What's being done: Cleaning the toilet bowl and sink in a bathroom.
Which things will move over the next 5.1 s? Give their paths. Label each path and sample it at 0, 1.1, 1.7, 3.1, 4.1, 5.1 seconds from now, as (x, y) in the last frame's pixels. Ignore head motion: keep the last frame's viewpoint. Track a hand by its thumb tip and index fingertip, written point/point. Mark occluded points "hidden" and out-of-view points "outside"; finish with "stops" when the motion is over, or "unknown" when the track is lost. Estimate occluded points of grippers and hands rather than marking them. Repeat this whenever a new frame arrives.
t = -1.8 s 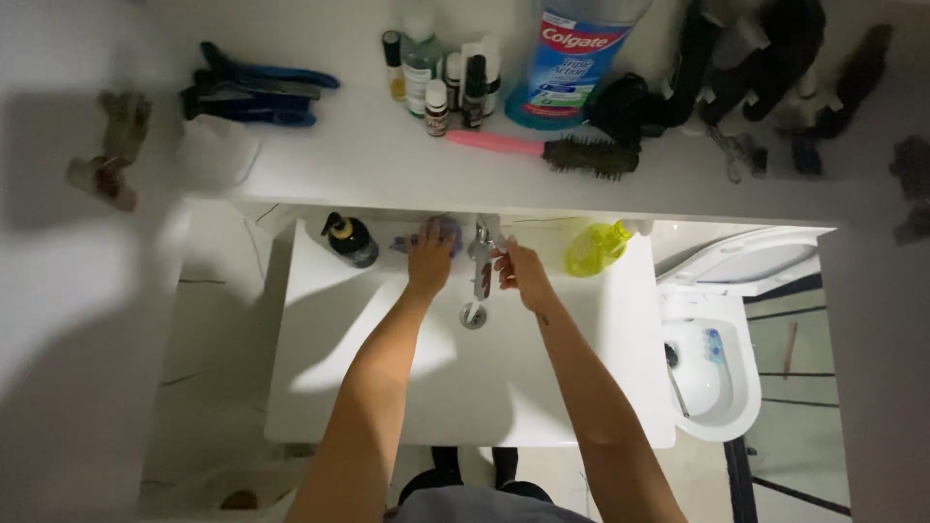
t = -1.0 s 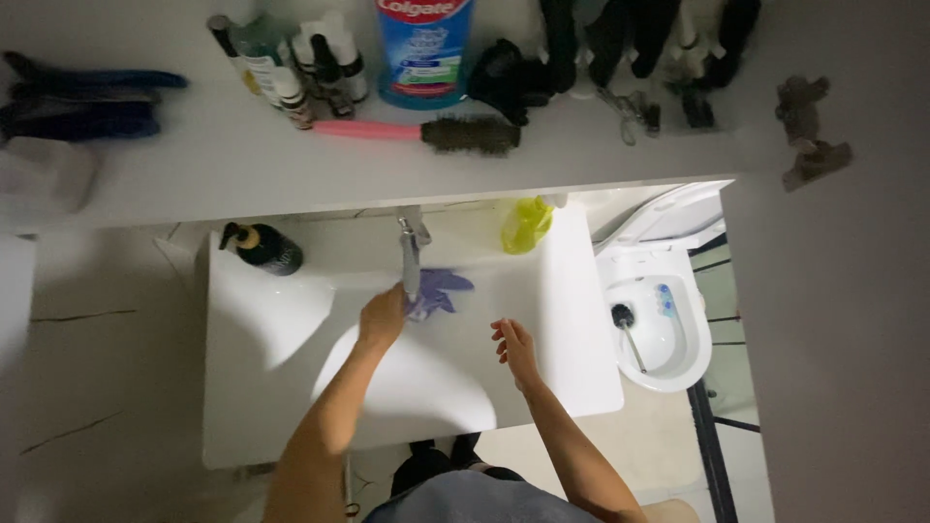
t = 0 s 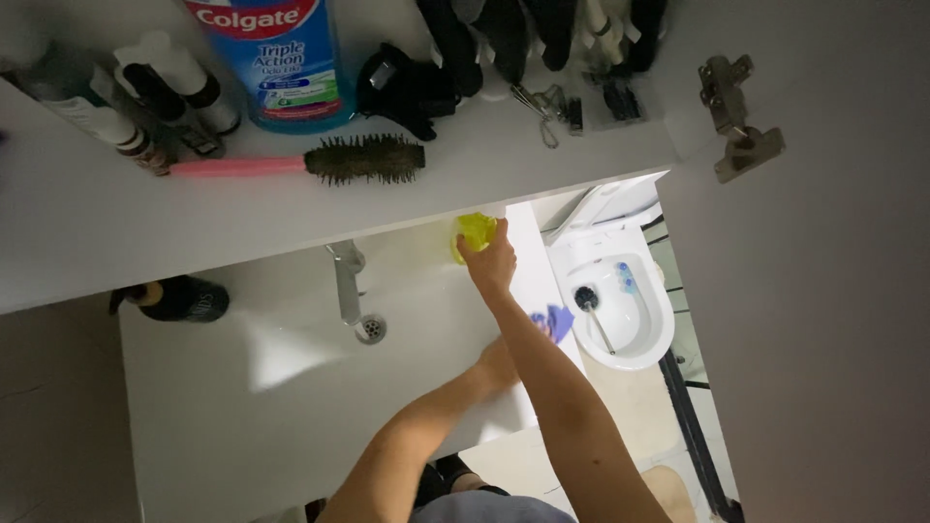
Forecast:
purple cleaning cloth: (555, 323) (356, 276) (389, 325) (354, 353) (331, 357) (378, 353)
yellow spray bottle: (475, 235) (446, 240) (430, 261) stops
left hand: (539, 350)/(554, 333) (330, 323)/(332, 288) (420, 341)/(395, 322) (354, 346)/(356, 344) (305, 340)/(307, 340) (366, 303)/(359, 304)
right hand: (459, 237)/(492, 221) (430, 247)/(464, 218) (470, 299)/(498, 272) (359, 324)/(352, 329) (344, 324)/(329, 340) (361, 331)/(358, 336)

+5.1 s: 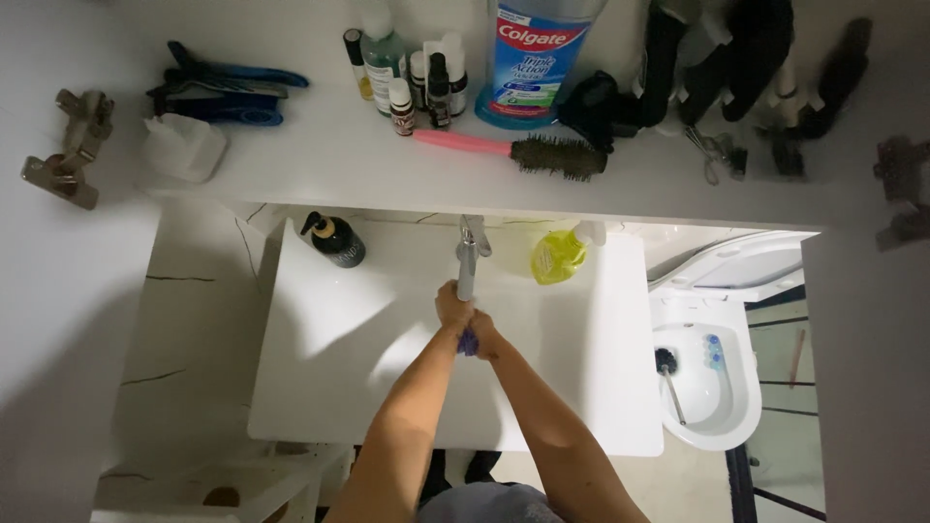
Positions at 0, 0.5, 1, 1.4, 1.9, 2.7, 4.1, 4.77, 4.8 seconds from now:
purple cleaning cloth: (468, 337) (447, 319) (473, 253) (461, 325) (475, 320) (415, 326) (442, 354) (421, 357) (415, 352)
left hand: (470, 289)/(464, 288) (421, 273)/(425, 285) (487, 293)/(495, 269) (472, 348)/(479, 334) (486, 313)/(476, 313) (400, 310)/(409, 310) (437, 317)/(439, 307) (397, 325)/(412, 328) (388, 326)/(405, 325)
right hand: (459, 313)/(453, 318) (471, 293)/(465, 292) (493, 291)/(481, 292) (489, 303)/(467, 309) (496, 307)/(496, 310) (435, 316)/(419, 322) (441, 315)/(434, 322) (418, 346)/(429, 336) (417, 346)/(430, 330)

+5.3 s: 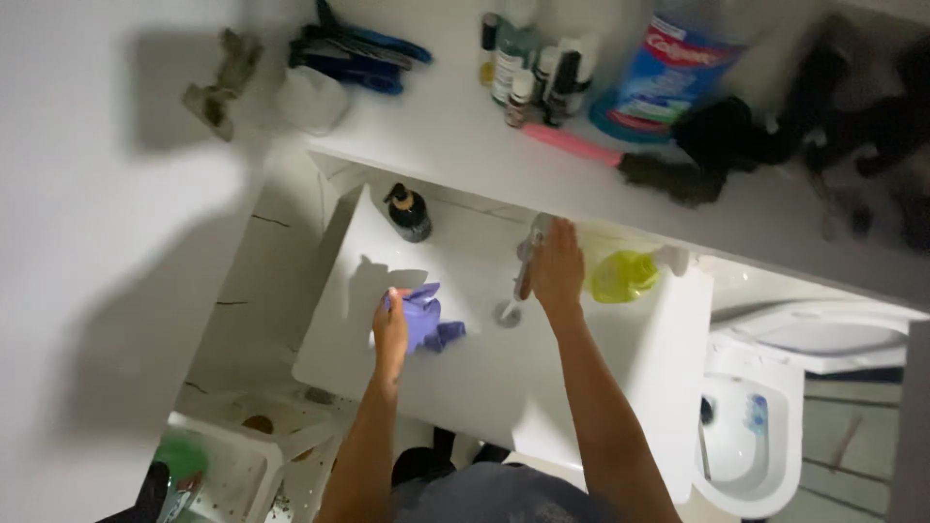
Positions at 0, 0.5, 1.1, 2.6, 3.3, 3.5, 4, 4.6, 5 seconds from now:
purple cleaning cloth: (423, 320) (389, 314) (363, 269) (311, 334) (405, 384) (440, 395) (485, 418) (594, 474) (623, 489)
yellow spray bottle: (629, 275) (629, 275) (629, 275) (629, 275) (629, 275) (629, 275) (629, 275) (651, 330) (662, 378)
black pump bottle: (408, 214) (408, 214) (377, 207) (343, 219) (330, 216) (437, 270) stops
chrome faucet lever: (543, 240) (528, 238) (569, 302) stops
left hand: (394, 288)/(408, 293) (364, 277)/(348, 277) (371, 270)/(355, 245) (323, 332)/(281, 326) (422, 402)/(400, 379) (436, 408)/(430, 396) (501, 445)/(488, 412) (589, 514)/(613, 501) outside
right hand: (537, 246)/(555, 221) (516, 254)/(551, 222) (378, 231)/(402, 198) (364, 232)/(398, 193) (364, 240)/(394, 203) (384, 282)/(404, 251) (568, 352)/(575, 347) (618, 327)/(669, 315) (624, 382)/(659, 365)

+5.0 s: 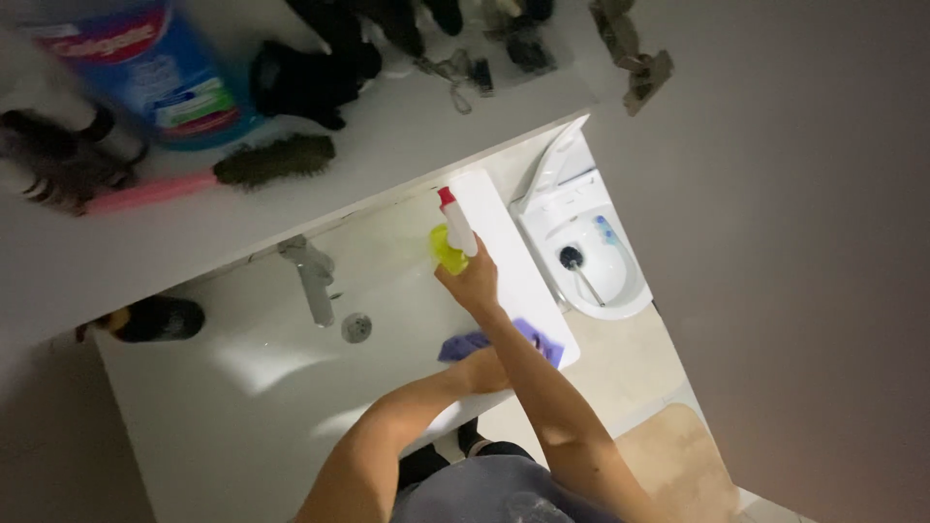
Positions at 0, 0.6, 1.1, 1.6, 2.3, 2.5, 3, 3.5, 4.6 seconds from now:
purple cleaning cloth: (509, 346) (458, 210) (352, 224) (405, 273) (424, 324) (424, 350) (281, 375) (343, 319) (263, 388)
yellow spray bottle: (452, 243) (494, 222) (404, 205) (365, 193) (366, 204) stops
left hand: (526, 376)/(544, 368) (484, 236)/(478, 211) (374, 258)/(349, 232) (440, 285)/(437, 260) (473, 335)/(460, 303) (452, 376)/(463, 354) (317, 390)/(298, 371) (401, 298)/(387, 276) (282, 390)/(268, 379)
right hand: (439, 265)/(459, 230) (486, 249)/(510, 215) (410, 232)/(422, 202) (385, 216)/(392, 173) (403, 244)/(436, 199) (425, 265)/(439, 246) (414, 304)/(415, 295) (430, 322)/(430, 318) (378, 329)/(376, 330)

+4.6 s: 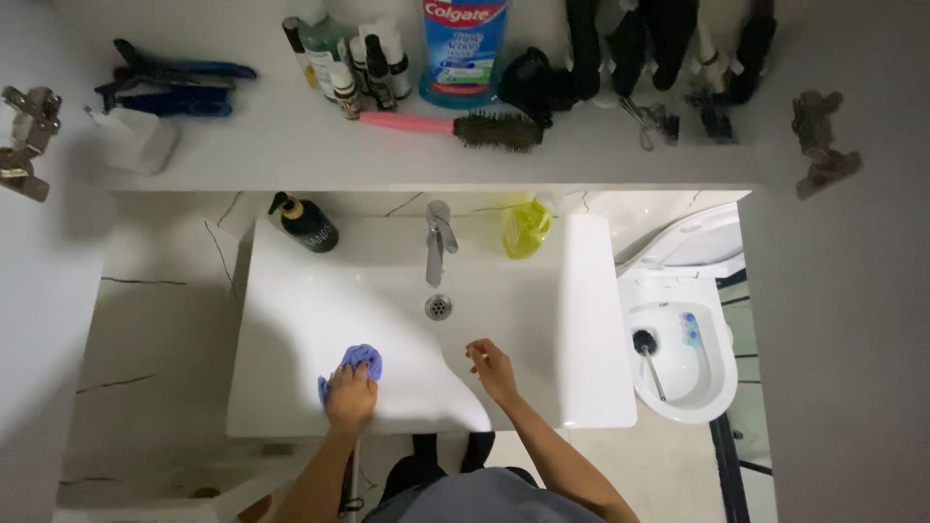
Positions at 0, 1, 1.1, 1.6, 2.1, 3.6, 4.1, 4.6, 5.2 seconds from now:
purple cleaning cloth: (355, 369) (377, 374) (381, 374) (443, 327) (410, 289) (459, 401) (348, 401) (553, 416) (585, 320)
left hand: (370, 377)/(360, 363) (383, 389)/(377, 374) (395, 387)/(391, 382) (430, 312)/(425, 304) (424, 289)/(414, 264) (479, 439)/(481, 430) (382, 427)/(389, 422) (586, 463)/(602, 447) (615, 328)/(624, 304)
right hand: (472, 350)/(469, 351) (488, 346)/(486, 345) (487, 346)/(484, 345) (512, 352)/(507, 352) (522, 354)/(518, 353) (488, 341)/(488, 340) (468, 350)/(467, 349) (548, 373)/(547, 367) (608, 356)/(605, 353)

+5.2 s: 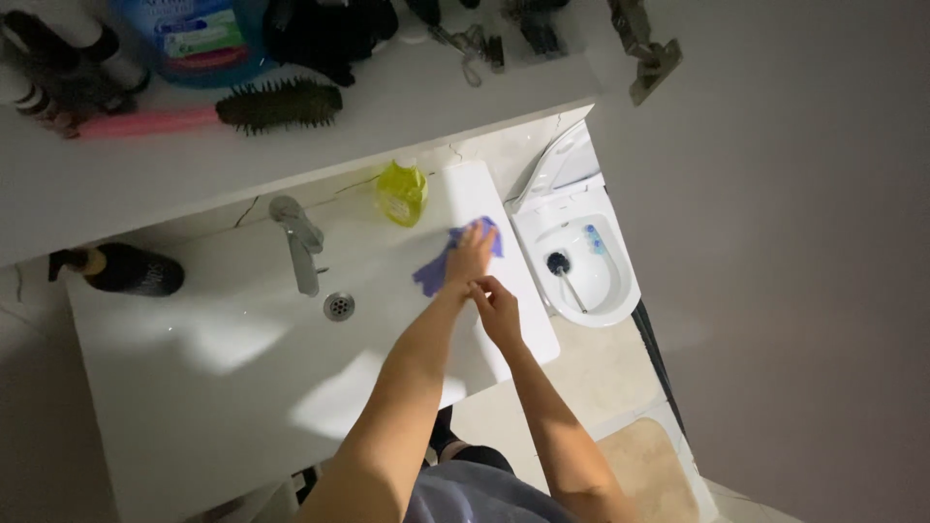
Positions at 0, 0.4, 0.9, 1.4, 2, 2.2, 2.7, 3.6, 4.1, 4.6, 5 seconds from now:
purple cleaning cloth: (461, 256) (396, 314) (301, 363) (363, 326) (360, 337) (347, 338) (332, 321) (356, 325) (369, 327) (391, 293) (374, 311)
chrome faucet lever: (304, 228) (304, 228) (304, 228) (312, 243) (288, 255) stops
left hand: (491, 254)/(493, 228) (434, 327)/(429, 301) (335, 358)/(337, 349) (352, 286)/(338, 292) (341, 280)/(344, 287) (351, 292)/(348, 286) (302, 302)/(300, 292) (361, 281)/(367, 284) (343, 284)/(351, 294) (382, 307)/(380, 312) (343, 313)/(342, 304)
right hand: (471, 284)/(471, 282) (452, 284)/(448, 282) (366, 259)/(360, 276) (320, 244)/(339, 271) (364, 272)/(358, 286) (342, 279)/(337, 272) (338, 286)/(326, 295) (372, 283)/(347, 302) (370, 303)/(360, 311) (401, 266)/(406, 255) (391, 316)/(390, 298)

